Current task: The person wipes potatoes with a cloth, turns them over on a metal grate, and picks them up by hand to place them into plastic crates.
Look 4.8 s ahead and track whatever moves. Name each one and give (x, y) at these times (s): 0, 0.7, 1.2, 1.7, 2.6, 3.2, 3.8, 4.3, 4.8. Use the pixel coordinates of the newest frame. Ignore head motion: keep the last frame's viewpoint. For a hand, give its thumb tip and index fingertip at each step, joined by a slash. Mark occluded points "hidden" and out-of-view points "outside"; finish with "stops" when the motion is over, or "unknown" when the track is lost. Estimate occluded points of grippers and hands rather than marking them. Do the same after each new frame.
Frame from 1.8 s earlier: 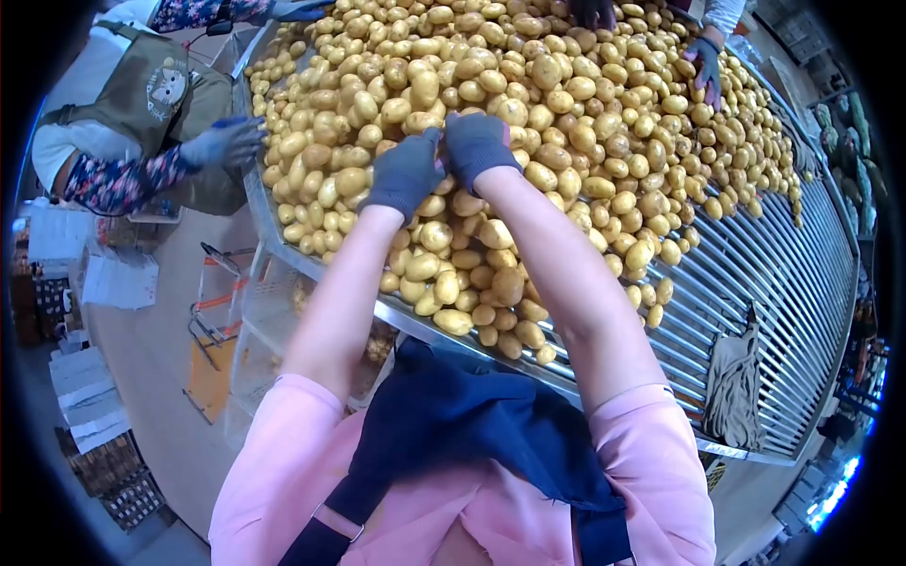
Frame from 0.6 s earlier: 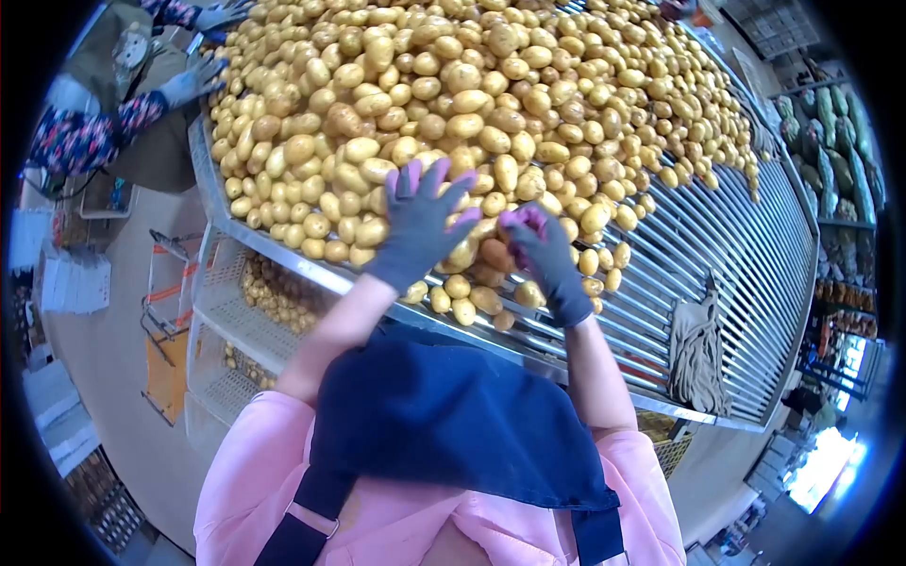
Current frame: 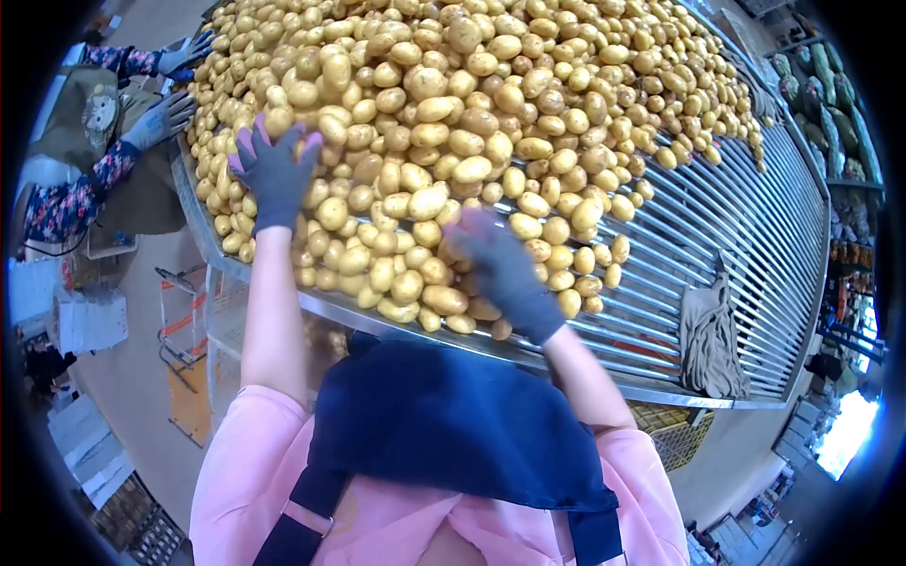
handful of small yellow potatoes: hidden hidden (456, 224) (461, 245) (492, 221) (507, 232) (506, 218) (475, 223) (446, 243)
left hand: (320, 144)/(301, 131) (348, 225)/(337, 230) (437, 220)/(453, 202) (466, 215)/(489, 219) (463, 187)/(490, 188) (493, 196)/(518, 203) (488, 181)/(519, 187) (459, 185)/(492, 186) (434, 199)/(460, 205)
right hand: (476, 257)/(455, 229) (546, 236)/(545, 232) (489, 216)/(496, 200) (504, 218)/(514, 182) (559, 192)/(567, 172) (641, 193)/(647, 190) (596, 190)/(604, 168) (585, 187)/(586, 187) (628, 167)/(629, 161)

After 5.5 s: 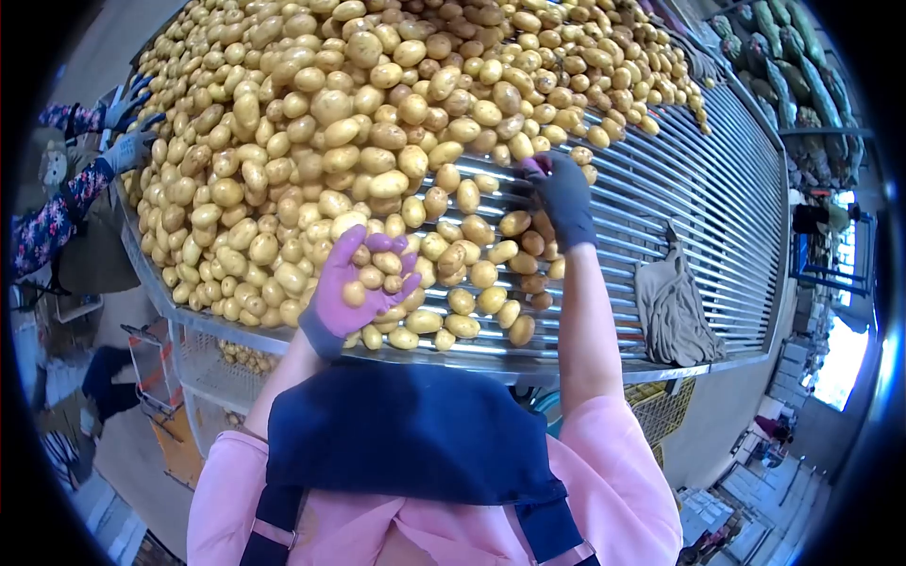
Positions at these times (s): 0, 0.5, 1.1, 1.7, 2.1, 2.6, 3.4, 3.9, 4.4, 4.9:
handful of small yellow potatoes: (374, 273) (366, 270) (353, 284) (286, 320) (249, 347) (123, 407) hidden hidden hidden hidden
left hand: (355, 231)/(384, 238) (346, 234)/(378, 222) (321, 256)/(356, 239) (253, 300)/(272, 273) (219, 336)/(228, 313) (122, 426)/(117, 405) (244, 209)/(225, 187) (342, 124)/(325, 93) (298, 109)/(278, 88) (390, 236)/(386, 197)
right hand: (521, 169)/(524, 167) (446, 231)/(438, 182) (436, 241)/(443, 223) (315, 250)/(294, 227) (264, 347)/(229, 312) (395, 235)/(393, 193) (385, 260)/(380, 214) (499, 153)/(517, 118) (505, 191)/(514, 182) (467, 164)/(478, 138)

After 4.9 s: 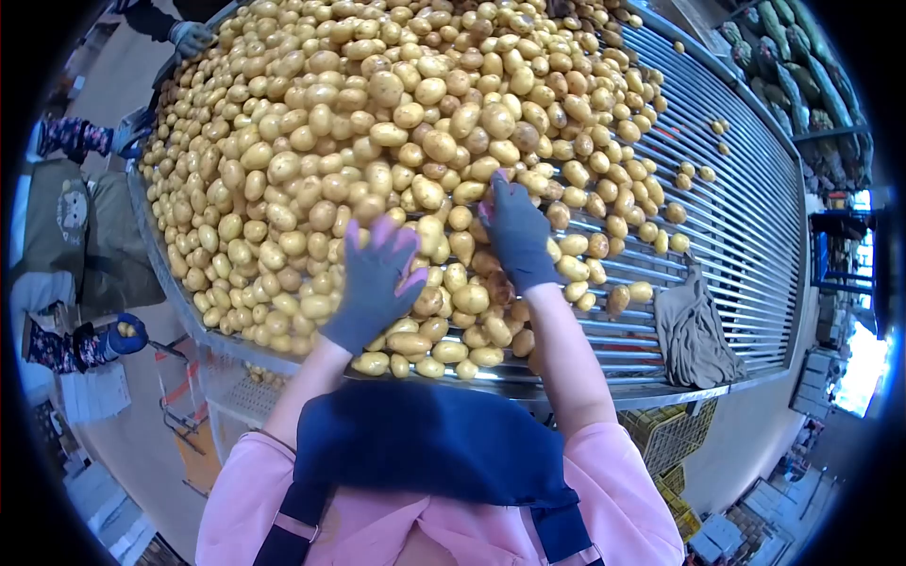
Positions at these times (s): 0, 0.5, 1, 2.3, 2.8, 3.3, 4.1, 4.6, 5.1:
handful of brownish potatoes: hidden hidden hidden (409, 324) (435, 338) (408, 339) (241, 439) hidden hidden
left hand: (417, 272)/(412, 235) (244, 335)/(247, 322) (212, 396)/(215, 378) (388, 283)/(420, 291) (403, 287)/(450, 310) (385, 296)/(422, 291) (224, 452)/(224, 425) (248, 340)/(219, 329) (372, 280)/(354, 246)
right hand: (489, 202)/(499, 175) (464, 252)/(462, 233) (525, 228)/(534, 210) (482, 310)/(484, 275) (585, 248)/(593, 230) (578, 214)/(586, 189) (506, 253)/(506, 225) (493, 239)/(521, 204) (436, 122)/(457, 87)

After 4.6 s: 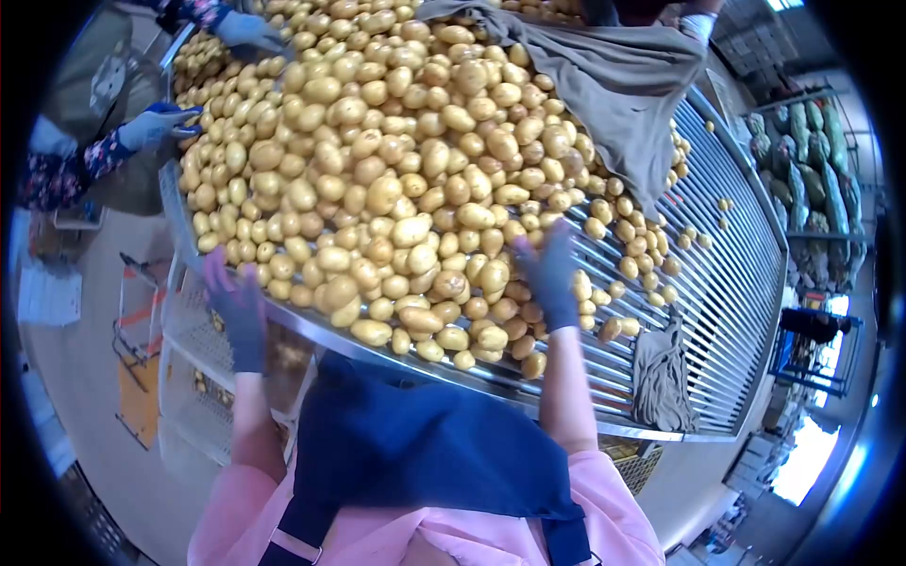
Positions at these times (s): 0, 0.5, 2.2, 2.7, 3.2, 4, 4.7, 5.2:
grey-brown wiping cloth: (616, 85) (616, 85) (616, 85) (438, 212) (429, 261) (438, 269) (440, 268) (413, 202)
pair of yellow potatoes: hidden hidden hidden hidden hidden hidden (434, 207) (159, 393)
left hand: (251, 274)/(221, 253) (404, 248)/(395, 210) (211, 208)/(218, 193) (430, 157)/(422, 129) (162, 216)/(160, 210) (476, 200)/(491, 178) (419, 237)/(447, 159) (149, 410)/(148, 390)
right hand: (524, 243)/(554, 219) (513, 123)/(536, 100) (541, 263)/(551, 238) (585, 273)/(596, 260) (682, 353)/(700, 350) (524, 263)/(532, 240) (527, 257)/(530, 238) (523, 254)/(525, 237)

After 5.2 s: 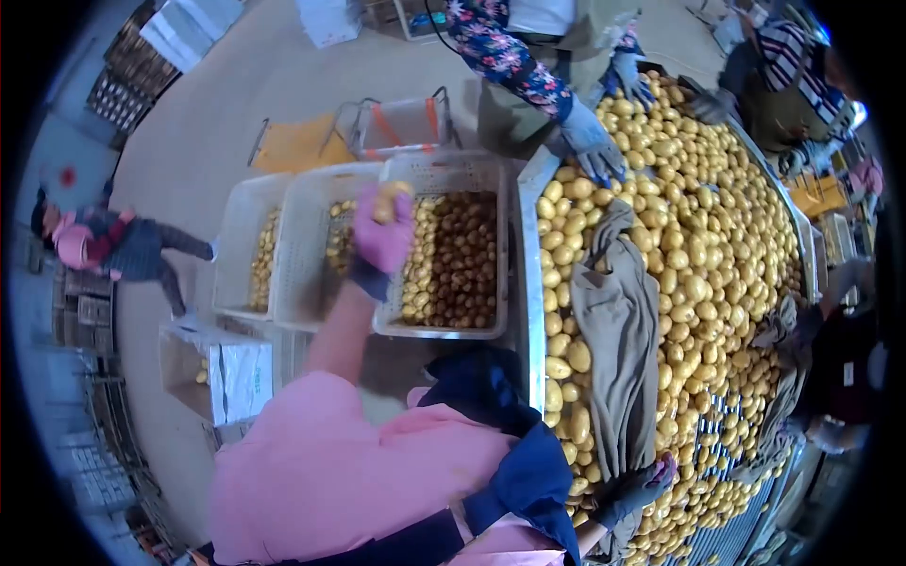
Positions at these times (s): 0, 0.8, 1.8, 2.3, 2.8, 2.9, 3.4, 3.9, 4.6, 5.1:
grey-brown wiping cloth: (620, 354) (634, 416) (722, 508) (652, 452) (648, 445) (646, 442) (643, 431) (660, 441) (679, 540) (704, 507)
left hand: (365, 191)/(384, 183) (643, 353)/(664, 340) (733, 348)/(732, 339) (709, 362)/(719, 350) (703, 382)/(702, 379) (703, 386)/(705, 381) (673, 293)/(674, 268) (622, 302)/(624, 285) (669, 422)/(688, 426) (734, 369)/(772, 357)
right hand: (660, 463)/(666, 456) (613, 528)/(622, 529) unknown

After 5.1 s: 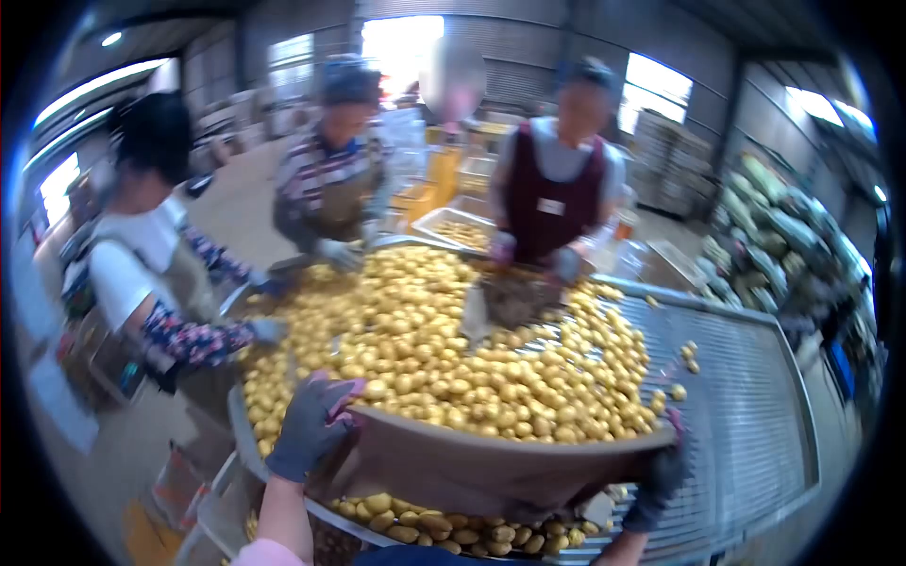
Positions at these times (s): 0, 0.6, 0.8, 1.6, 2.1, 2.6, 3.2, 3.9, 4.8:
grey-brown wiping cloth: (488, 464) (544, 457) (544, 475) (520, 434) (518, 369) (511, 375) (522, 371) (461, 463) (460, 368)
left hand: (357, 427)/(361, 393) (477, 462)/(492, 431) (415, 456)/(411, 431) (464, 451)/(464, 429) (500, 359)/(507, 335) (472, 382)/(481, 359) (456, 361)/(450, 366) (403, 488)/(397, 459) (396, 376)/(393, 354)
right hand: (665, 431)/(666, 414) (563, 462)/(598, 420) (584, 491)/(652, 474) (519, 476)/(532, 453) (522, 353)/(531, 334) (533, 371)/(533, 355) (611, 389)/(614, 379) (481, 487)/(501, 458) (453, 393)/(463, 369)

